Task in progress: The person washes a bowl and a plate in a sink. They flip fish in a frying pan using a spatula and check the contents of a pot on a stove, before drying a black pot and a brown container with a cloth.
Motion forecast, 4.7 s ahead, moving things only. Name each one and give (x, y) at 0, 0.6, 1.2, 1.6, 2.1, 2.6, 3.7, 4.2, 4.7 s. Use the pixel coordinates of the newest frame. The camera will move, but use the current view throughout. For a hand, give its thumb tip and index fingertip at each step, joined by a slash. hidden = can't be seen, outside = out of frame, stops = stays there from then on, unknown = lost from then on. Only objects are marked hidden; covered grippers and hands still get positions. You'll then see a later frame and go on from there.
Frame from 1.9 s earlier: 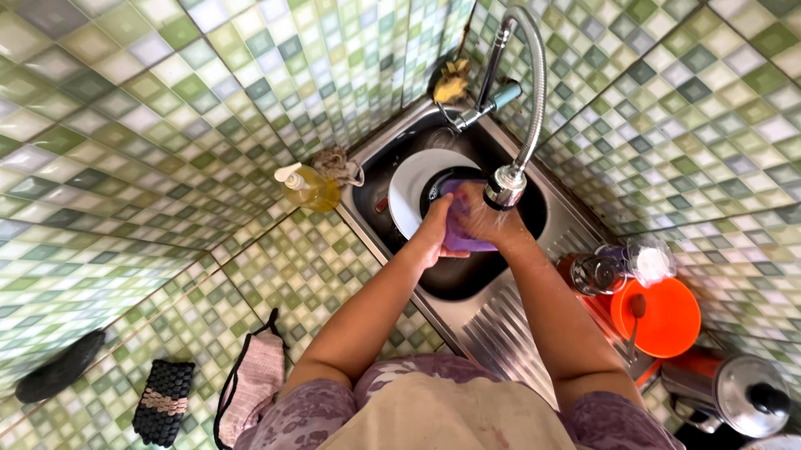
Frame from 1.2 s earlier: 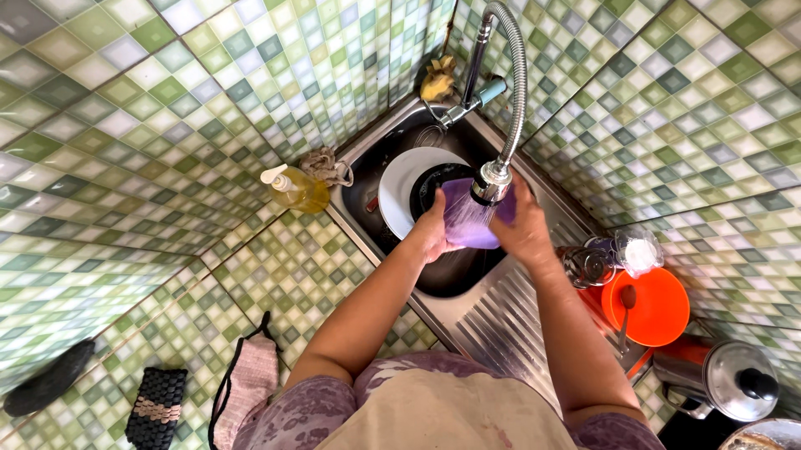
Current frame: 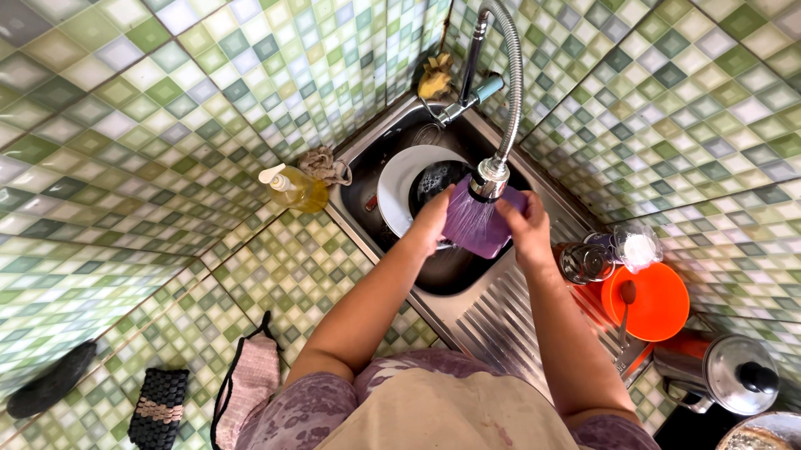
purple plastic container: (481, 219) (449, 209) (437, 195) (434, 202) (437, 221) (454, 221) (470, 216) (459, 218) (477, 245)
left hand: (453, 186)/(472, 204) (423, 199)/(429, 186) (419, 198)/(409, 176) (417, 203)/(412, 190) (418, 218)/(414, 205) (418, 215)/(435, 219) (428, 185)/(455, 201) (426, 204)/(448, 205) (421, 212)/(449, 225)
right hand: (502, 202)/(509, 197) (455, 247)/(456, 230) (418, 210)/(417, 187) (420, 219)/(421, 210) (422, 238)/(425, 227) (462, 220)/(477, 186) (470, 223)/(495, 191) (476, 246)/(490, 210) (498, 250)/(512, 235)

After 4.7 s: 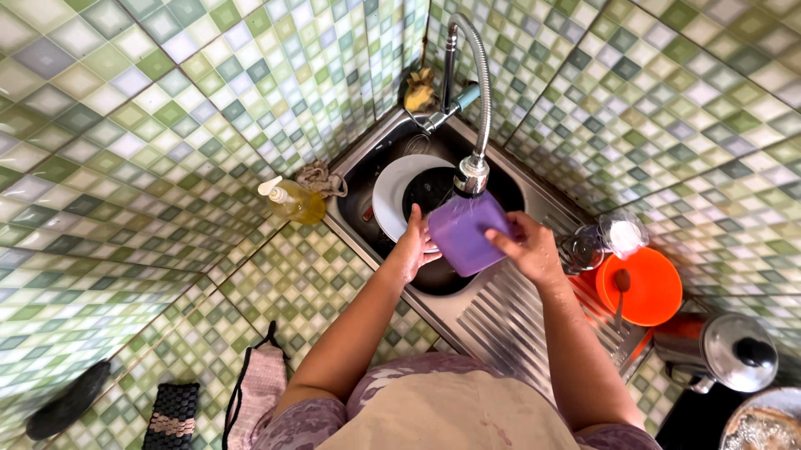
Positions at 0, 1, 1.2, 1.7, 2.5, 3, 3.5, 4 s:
purple plastic container: (471, 233) (590, 264) (643, 274) (636, 285) stops
black bowl: (429, 191) (429, 191) (429, 191) (429, 191) (446, 207) (441, 194) (470, 200) (461, 217)
left hand: (413, 205)/(443, 217) (457, 264)/(464, 264) (461, 262)/(467, 262) (442, 253)/(448, 250) (400, 233)/(403, 229) (401, 222)/(397, 214) (411, 190)/(427, 200) (409, 197)/(417, 199)
right hand: (489, 233)/(502, 218) (603, 292)/(618, 278) (619, 300)/(668, 307) (602, 300)/(676, 298) (440, 247)/(441, 233) (486, 183)/(476, 182) (510, 188)/(500, 188) (506, 205)/(492, 205)

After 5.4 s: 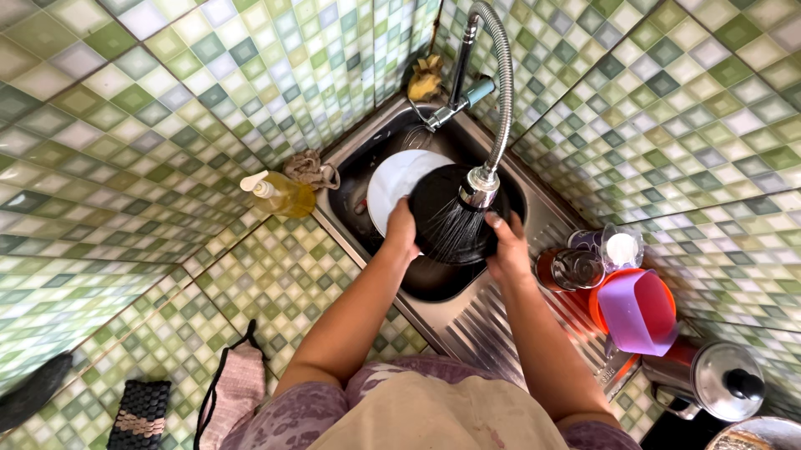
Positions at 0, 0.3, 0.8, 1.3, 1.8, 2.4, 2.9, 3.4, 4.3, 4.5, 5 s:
black bowl: (457, 214) (421, 211) (423, 230) (469, 215) (451, 222) (419, 213) (429, 223) (410, 220) (407, 217) (416, 222) (467, 264)
metal faucet lever: (421, 115) (421, 115) (421, 115) (421, 115) (421, 115) (421, 115) (421, 115) (421, 115) (428, 122) (439, 120) (439, 120)
left hand: (406, 198)/(426, 199) (377, 197)/(384, 199) (379, 199)/(385, 203) (422, 194)/(443, 202) (429, 215)/(431, 206) (394, 222)/(385, 186) (401, 231)/(392, 199) (388, 230)/(375, 186) (387, 246)/(387, 198) (397, 255)/(405, 213) (443, 297)/(461, 264)
right hand: (492, 219)/(497, 205) (452, 208)/(454, 199) (455, 230)/(441, 226) (474, 235)/(497, 212) (458, 269)/(454, 236) (436, 244)/(428, 214) (476, 223)/(485, 202) (478, 148)/(458, 140) (442, 140)/(443, 95) (477, 193)/(476, 163) (515, 266)/(524, 246)

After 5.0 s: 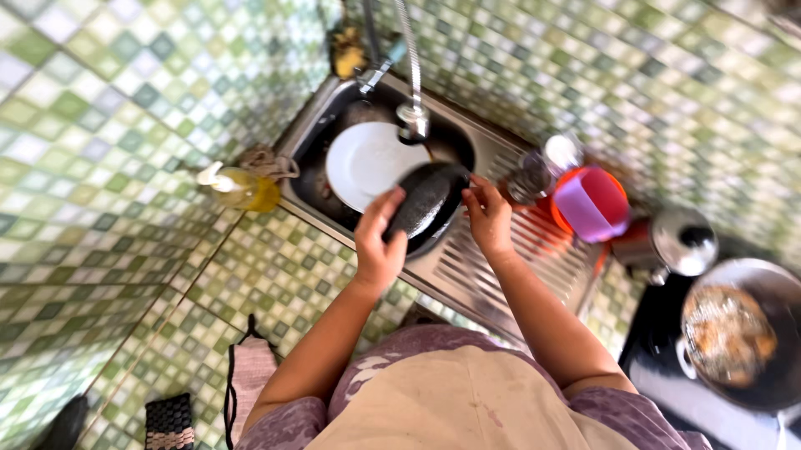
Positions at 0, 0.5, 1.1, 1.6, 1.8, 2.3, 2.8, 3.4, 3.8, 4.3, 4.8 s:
black bowl: (427, 207) (451, 222) (481, 253) (489, 237) stops
left hand: (396, 229)/(399, 191) (414, 239)/(399, 204) (442, 259)/(435, 229) (445, 268)/(429, 245) (447, 325)/(433, 296) outside outside outside outside outside outside
right hand: (465, 194)/(469, 173) (462, 250)/(503, 222) (419, 277)/(433, 247) (460, 340)/(473, 319) (489, 394)/(494, 376) outside outside outside outside outside outside

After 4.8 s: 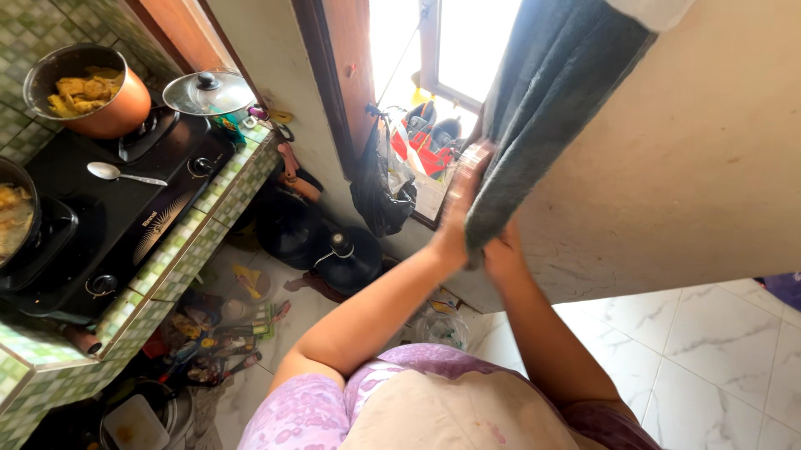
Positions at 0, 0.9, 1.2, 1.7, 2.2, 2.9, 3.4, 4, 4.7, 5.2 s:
dark gray towel: (551, 106) (551, 93) (552, 92) (547, 82) (528, 118) (505, 217) hidden hidden hidden hidden
glass pot lid with black knob: (208, 91) (208, 91) (208, 91) (208, 91) (208, 91) (208, 91) (208, 91) (208, 91) (234, 89) (221, 57)
left hand: (492, 189)/(485, 148) (468, 223)/(487, 161) (449, 209)/(466, 180) (492, 203)/(494, 188) (445, 237)/(425, 207) (265, 277)/(261, 260) (178, 295)/(180, 277) (161, 205)/(159, 193) (189, 97)/(185, 90) (147, 93)/(142, 85)
right hand: (478, 226)/(482, 195) (478, 202)/(478, 190) (479, 206)/(474, 200) (517, 204)/(500, 177) (472, 217)/(462, 206) (293, 275)/(285, 264) (210, 282)/(206, 271) (184, 163)/(181, 160) (227, 78)/(227, 64) (203, 41)/(200, 25)

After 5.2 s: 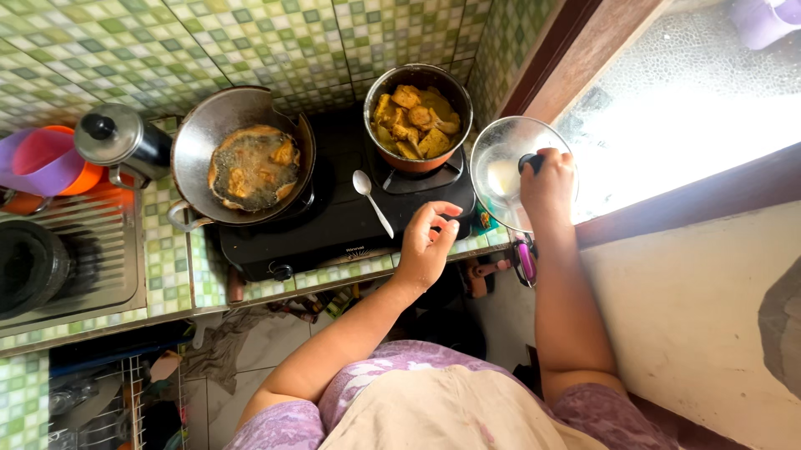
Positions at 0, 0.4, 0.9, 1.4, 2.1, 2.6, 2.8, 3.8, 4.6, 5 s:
glass pot lid with black knob: (523, 172) (448, 121) (414, 111) (413, 95) stops
metal spatula with purple handle: (514, 220) (514, 220) (514, 220) (512, 202) (517, 204) (514, 207) (473, 243) (295, 223) (299, 162) (296, 159)
left hand: (457, 226)/(459, 213) (424, 224)/(423, 214) (404, 236)/(405, 227) (448, 242)/(450, 235) (517, 301)/(520, 293) (441, 337)/(447, 326) (363, 373)/(369, 358) (146, 435)/(160, 415) (72, 344)/(91, 329) (27, 325)/(51, 310)
right hand: (529, 168)/(541, 154) (445, 126)/(447, 100) (403, 117)/(401, 86) (505, 247)/(503, 219) (523, 265)/(526, 237) (521, 283)/(523, 264) (479, 335)/(491, 326) (273, 332)/(290, 322) (256, 233)/(272, 226) (247, 224)/(260, 221)

